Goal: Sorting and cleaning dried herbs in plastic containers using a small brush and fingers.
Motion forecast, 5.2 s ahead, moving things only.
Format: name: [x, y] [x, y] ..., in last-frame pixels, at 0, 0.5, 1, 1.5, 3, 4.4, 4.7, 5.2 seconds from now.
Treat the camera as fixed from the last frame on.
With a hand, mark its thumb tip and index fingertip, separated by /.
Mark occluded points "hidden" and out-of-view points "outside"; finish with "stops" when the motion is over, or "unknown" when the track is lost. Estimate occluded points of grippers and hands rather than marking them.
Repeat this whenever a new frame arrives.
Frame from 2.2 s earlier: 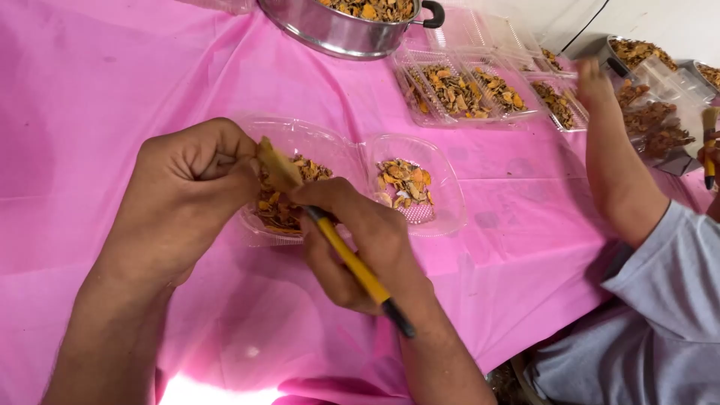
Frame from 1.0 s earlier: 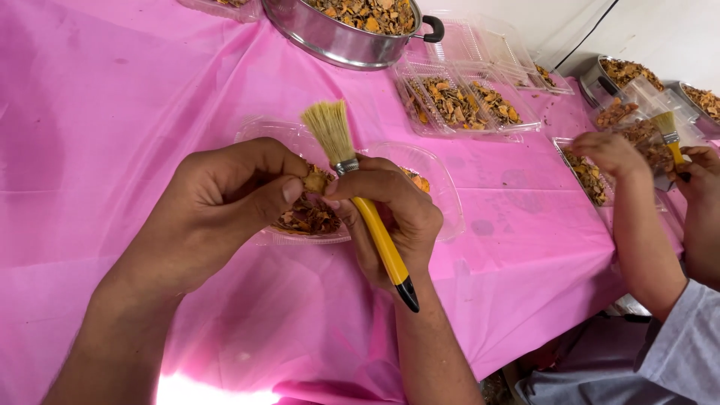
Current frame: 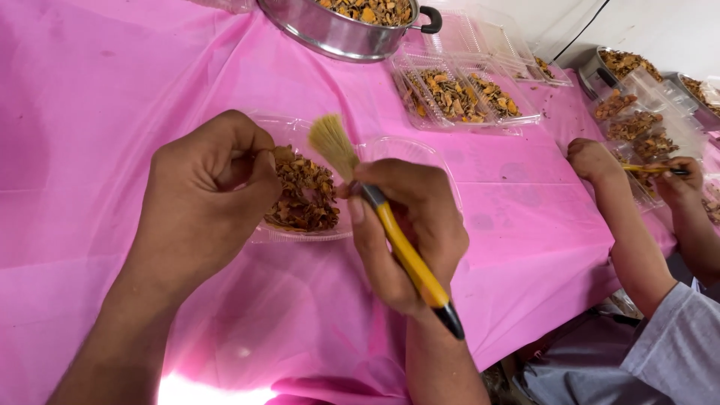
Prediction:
yellow-handled brush: [386, 219] [362, 217] [371, 228] [401, 201] [357, 167] [361, 164] [339, 208] [351, 222]
left hand: [264, 168]/[263, 182] [259, 167]/[268, 180] [267, 167]/[273, 183] [264, 174]/[267, 186] [247, 177]/[269, 173] [257, 173]/[262, 183] [264, 164]/[255, 181] [255, 153]/[270, 166]
right hand: [360, 200]/[369, 174] [335, 204]/[329, 191] [347, 222]/[345, 194] [372, 184]/[351, 176] [326, 180]/[326, 178] [329, 142]/[320, 131] [313, 193]/[307, 177] [320, 189]/[312, 188]

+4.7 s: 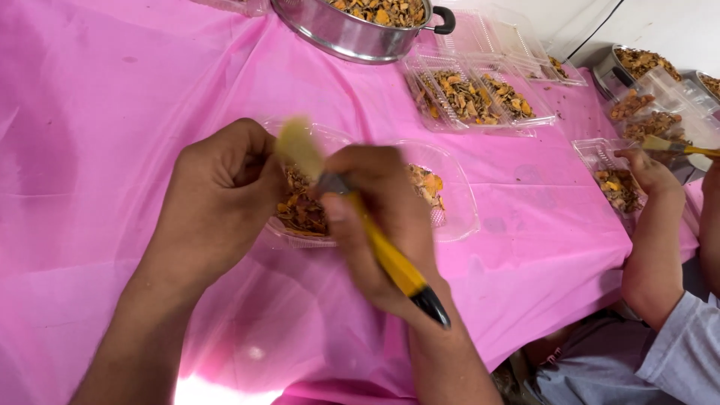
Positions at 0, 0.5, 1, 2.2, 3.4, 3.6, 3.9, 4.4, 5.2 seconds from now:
yellow-handled brush: [359, 214] [371, 228] [440, 200] [373, 230] [372, 197] [389, 204] [393, 232] [387, 241] [426, 174]
oval orange dried herb slice: [288, 155] [281, 150] [283, 153] [284, 150] [321, 190] [306, 179] [288, 162] [290, 158] hidden
left hand: [280, 168]/[272, 185] [271, 157]/[286, 170] [270, 164]/[274, 183] [275, 159]/[280, 175] [312, 201]/[321, 209] [300, 188]/[299, 207] [279, 175]/[292, 176] [282, 171]/[296, 171] [265, 172]/[264, 144]
right hand: [335, 200]/[326, 182] [340, 195]/[332, 194] [412, 178]/[463, 150] [351, 221]/[332, 200] [330, 189]/[327, 182] [353, 191]/[364, 146] [354, 217]/[348, 194] [352, 229]/[334, 217] [401, 161]/[377, 156]

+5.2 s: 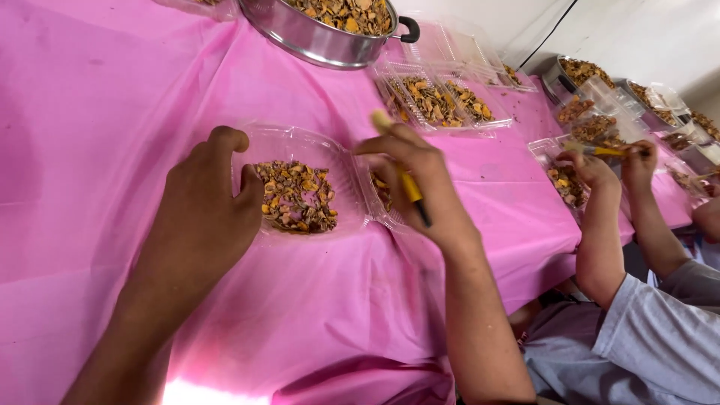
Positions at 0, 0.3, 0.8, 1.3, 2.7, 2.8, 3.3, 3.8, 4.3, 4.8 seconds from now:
yellow-handled brush: [403, 172] [302, 177] [349, 174] [356, 170] [353, 175] [351, 176] [359, 175] [342, 247] [358, 230] [330, 211]
small orange dried herb slice: hidden hidden [296, 178] [300, 162] [295, 168] [294, 168] [279, 170] [273, 164] [271, 162] [270, 172]
left hand: [250, 173]/[247, 147] [242, 176]/[249, 147] [261, 184]/[281, 176] [268, 187]/[286, 182] [276, 184]/[292, 180] [273, 186]/[290, 180] [270, 192]/[264, 198] [278, 184]/[285, 188] [269, 173]/[279, 184] [261, 189]/[255, 199]
right hand: [380, 160]/[357, 156] [295, 192]/[273, 188] [299, 184]/[297, 182] [301, 173]/[302, 165] [302, 177]/[299, 177] [299, 177]/[297, 179] [307, 162]/[305, 164] [317, 230]/[301, 209] [332, 211]/[327, 187] [296, 201]/[289, 170]

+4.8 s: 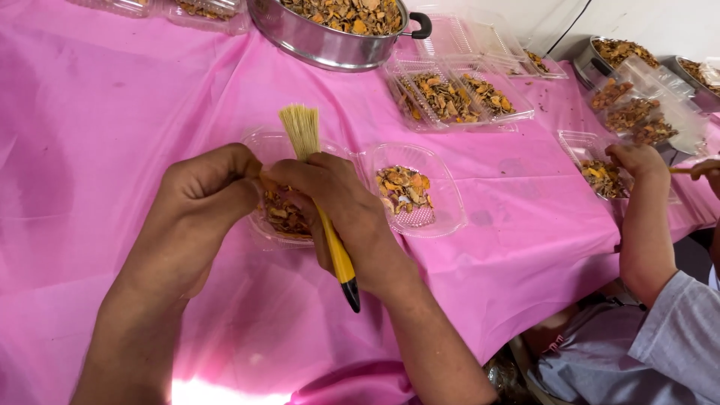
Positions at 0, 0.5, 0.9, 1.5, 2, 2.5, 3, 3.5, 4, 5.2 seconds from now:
yellow-handled brush: [323, 211] [359, 200] [355, 203] [371, 229] [346, 205] [419, 170] [302, 194] [325, 182] [353, 164] [338, 164]
small orange dried herb slice: [263, 175] [289, 179] [299, 185] [277, 171] [295, 183] hidden hidden hidden hidden hidden
left hand: [258, 192]/[250, 202] [283, 188]/[293, 181] [288, 195]/[302, 199] [268, 183]/[273, 194] [286, 201]/[295, 204] [251, 178]/[259, 152] [250, 183]/[267, 157] [249, 184]/[266, 167] [241, 183]/[259, 164] [275, 180]/[287, 176]
right hand: [289, 203]/[279, 173] [320, 180]/[313, 175] [311, 184]/[307, 182] [340, 210]/[336, 199] [303, 183]/[300, 184] [396, 153]/[387, 163] [261, 217]/[287, 215] [278, 190]/[290, 201] [322, 175]/[314, 177] [289, 170]/[289, 174]

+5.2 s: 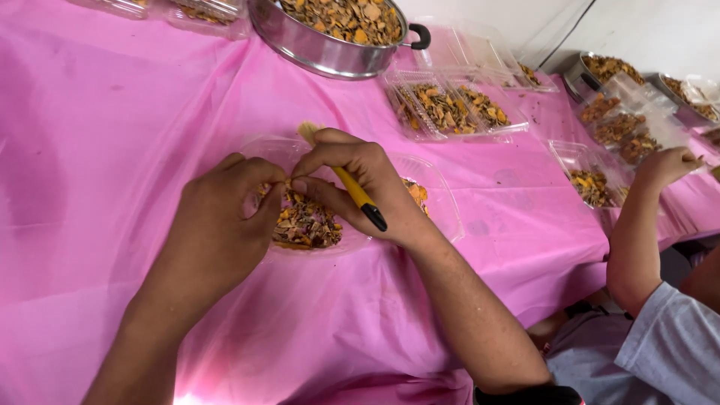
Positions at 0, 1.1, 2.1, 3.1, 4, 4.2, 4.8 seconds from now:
yellow-handled brush: [343, 177] [346, 182] [375, 240] [363, 219] [359, 228] [371, 253] [372, 230]
thin dried herb piece: [288, 181] [291, 190] [282, 190] [305, 196] [301, 190] [293, 186] [311, 194]
left hand: [278, 190]/[290, 186] [280, 196]/[293, 204] [277, 198]/[281, 209] [296, 201]/[315, 203] [294, 210]/[290, 215] [293, 200]/[286, 208] [304, 210]/[300, 218]
right hand: [294, 182]/[294, 186] [292, 190]/[293, 183] [339, 221]/[344, 193] [315, 200]/[312, 193] [322, 200]/[321, 169] [337, 230]/[348, 200] [327, 200]/[316, 193]

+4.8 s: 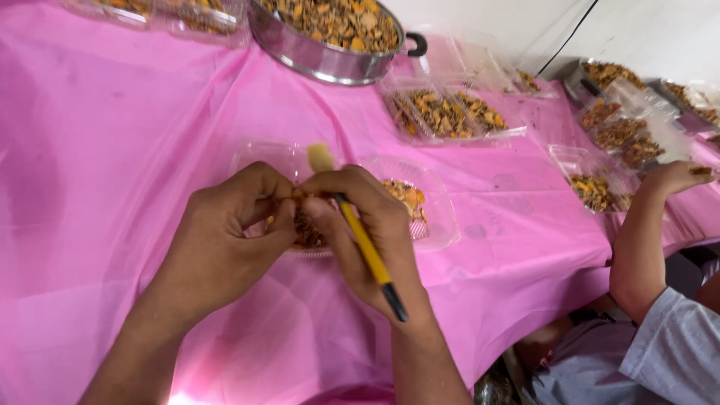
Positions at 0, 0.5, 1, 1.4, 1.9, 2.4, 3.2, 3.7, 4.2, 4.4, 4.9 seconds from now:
yellow-handled brush: [356, 230] [418, 192] [318, 194] [343, 188] [352, 207] [362, 243] [364, 238] [335, 235] [338, 233] [340, 234] [343, 223]
yellow-orange dried herb piece: hidden hidden hidden [282, 187] [289, 195] [270, 190] [269, 192] [289, 205] [291, 216] [291, 215] [286, 208]
left hand: [293, 212]/[289, 219] [249, 196]/[257, 170] [242, 204]/[259, 192] [267, 198]/[281, 188] [276, 206]/[295, 207] [258, 201]/[260, 212] [262, 196]/[267, 203] [282, 204]/[295, 216] [286, 211]/[299, 217] [283, 215]/[299, 221] [279, 214]/[280, 224]
right hand: [310, 200]/[300, 194] [393, 177]/[390, 180] [290, 203]/[275, 201] [287, 186]/[283, 184] [294, 199]/[292, 202] [323, 234]/[344, 200] [331, 218]/[323, 217] [301, 203]/[303, 210] [304, 222]/[299, 217] [306, 225]/[299, 216] [300, 212]/[300, 197]

